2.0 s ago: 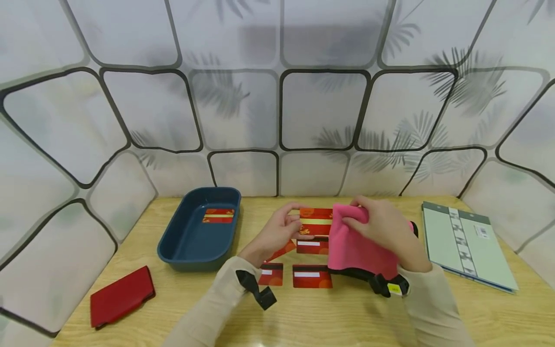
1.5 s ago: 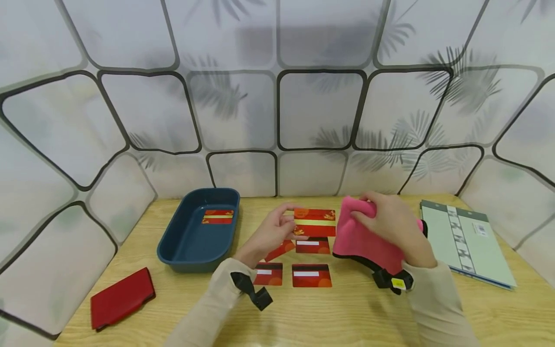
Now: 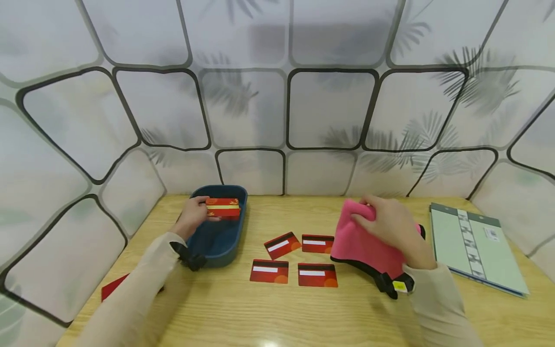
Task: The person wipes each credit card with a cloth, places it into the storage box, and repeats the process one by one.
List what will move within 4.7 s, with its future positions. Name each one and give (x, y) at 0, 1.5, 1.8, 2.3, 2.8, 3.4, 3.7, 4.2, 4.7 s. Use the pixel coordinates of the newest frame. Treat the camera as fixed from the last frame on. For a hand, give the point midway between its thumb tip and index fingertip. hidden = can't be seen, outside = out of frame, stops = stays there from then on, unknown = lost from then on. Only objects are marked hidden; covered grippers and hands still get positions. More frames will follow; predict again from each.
left hand: (208, 202) (212, 193) (217, 193) (230, 192) (255, 207) (270, 230) (276, 241) (278, 247) (276, 246)

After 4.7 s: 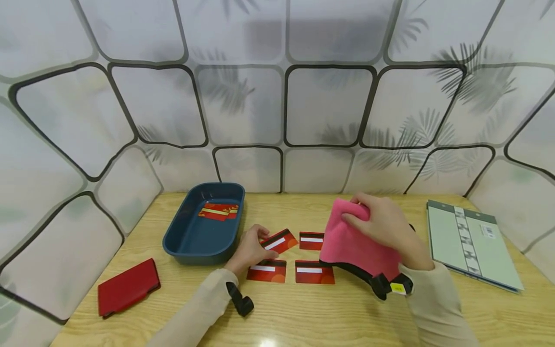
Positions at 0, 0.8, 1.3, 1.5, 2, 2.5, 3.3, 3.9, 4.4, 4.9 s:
pink cloth with black trim: (356, 241) (351, 242) (345, 248) (341, 252) (333, 260) (334, 259) (340, 252) (357, 241) (365, 237) (357, 239)
red credit card: (278, 242) (285, 232) (291, 230) (297, 226) (309, 218) (309, 219) (305, 225) (309, 219) stops
left hand: (273, 244) (274, 229) (277, 224) (282, 223) (303, 221) (312, 228) (308, 223) (293, 216) (291, 217) (296, 213)
right hand: (346, 215) (343, 217) (334, 223) (329, 226) (315, 235) (315, 234) (324, 225) (346, 213) (354, 209) (348, 214)

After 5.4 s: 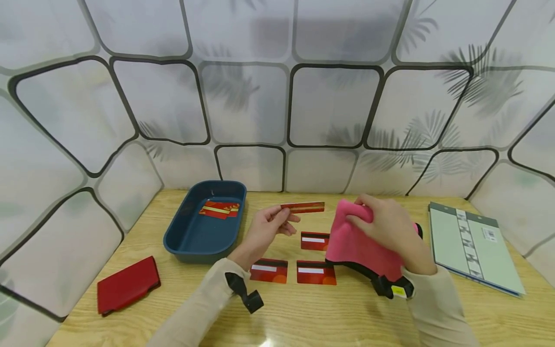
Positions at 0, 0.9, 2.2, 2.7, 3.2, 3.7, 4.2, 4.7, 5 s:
pink cloth with black trim: (360, 241) (353, 247) (328, 257) (331, 255) (344, 250) (353, 245) (370, 236) (367, 237) (361, 239)
red credit card: (303, 207) (302, 209) (311, 217) (301, 219) (305, 225) (308, 222) (305, 222) (299, 215) (271, 205)
left hand: (294, 213) (290, 214) (304, 221) (303, 220) (298, 219) (294, 216) (290, 216) (282, 210) (253, 201)
right hand: (351, 215) (343, 222) (315, 232) (317, 229) (329, 223) (345, 218) (362, 206) (358, 208) (353, 212)

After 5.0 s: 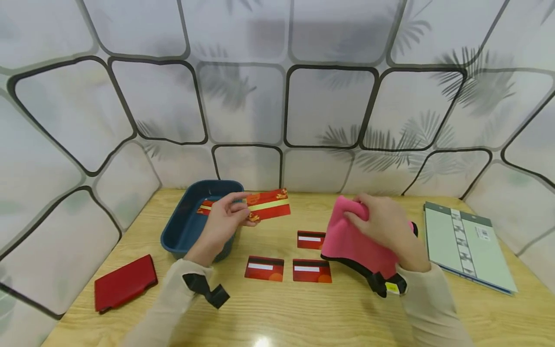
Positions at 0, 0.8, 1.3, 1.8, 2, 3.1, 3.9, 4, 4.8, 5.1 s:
pink cloth with black trim: (356, 238) (351, 241) (346, 243) (346, 245) stops
red credit card: (268, 204) (207, 202) (221, 206) (222, 208) (221, 209) hidden (219, 207) stops
left hand: (251, 201) (195, 196) (208, 198) (206, 199) (206, 199) (242, 198) (280, 230) (286, 234) (301, 237) (301, 235)
right hand: (349, 211) (343, 217) (338, 217) (337, 219) (337, 220) (341, 219) (338, 223) stops

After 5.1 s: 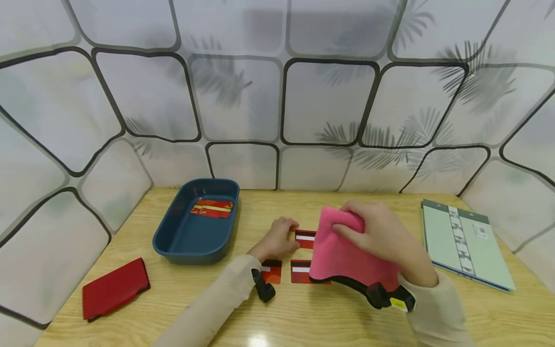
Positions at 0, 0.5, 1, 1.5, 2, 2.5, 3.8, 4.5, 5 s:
pink cloth with black trim: (348, 251) (347, 251) (349, 250) (349, 251) (348, 249) (341, 258) (336, 257) (344, 253) (358, 246)
red credit card: (306, 239) (306, 241) (305, 235) (304, 229) (309, 220) (314, 216) (320, 216) (310, 225) (315, 219)
left hand: (299, 235) (300, 239) (297, 235) (290, 226) (296, 215) (304, 214) (309, 221) (306, 218) (299, 213)
right hand: (336, 226) (335, 226) (337, 225) (338, 225) (338, 224) (326, 230) (324, 230) (333, 226) (351, 216)

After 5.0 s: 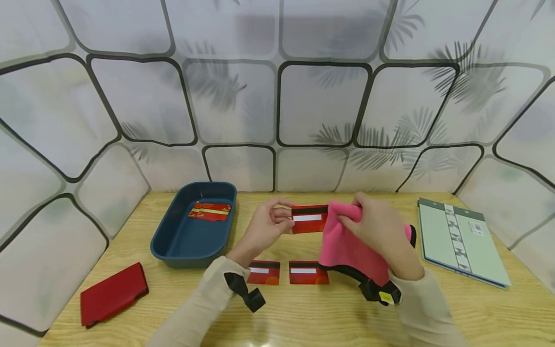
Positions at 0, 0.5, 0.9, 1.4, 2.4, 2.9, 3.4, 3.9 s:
pink cloth with black trim: (355, 246) (364, 235) (363, 235) (358, 237) (339, 252) (331, 256) stops
red credit card: (310, 219) (307, 209) (306, 204) (300, 204) (307, 215) (312, 214) (317, 217) (316, 216)
left hand: (295, 214) (292, 207) (286, 204) (282, 200) (295, 212) (306, 219) stops
right hand: (347, 216) (358, 206) (357, 206) (352, 208) (323, 224) (315, 228) stops

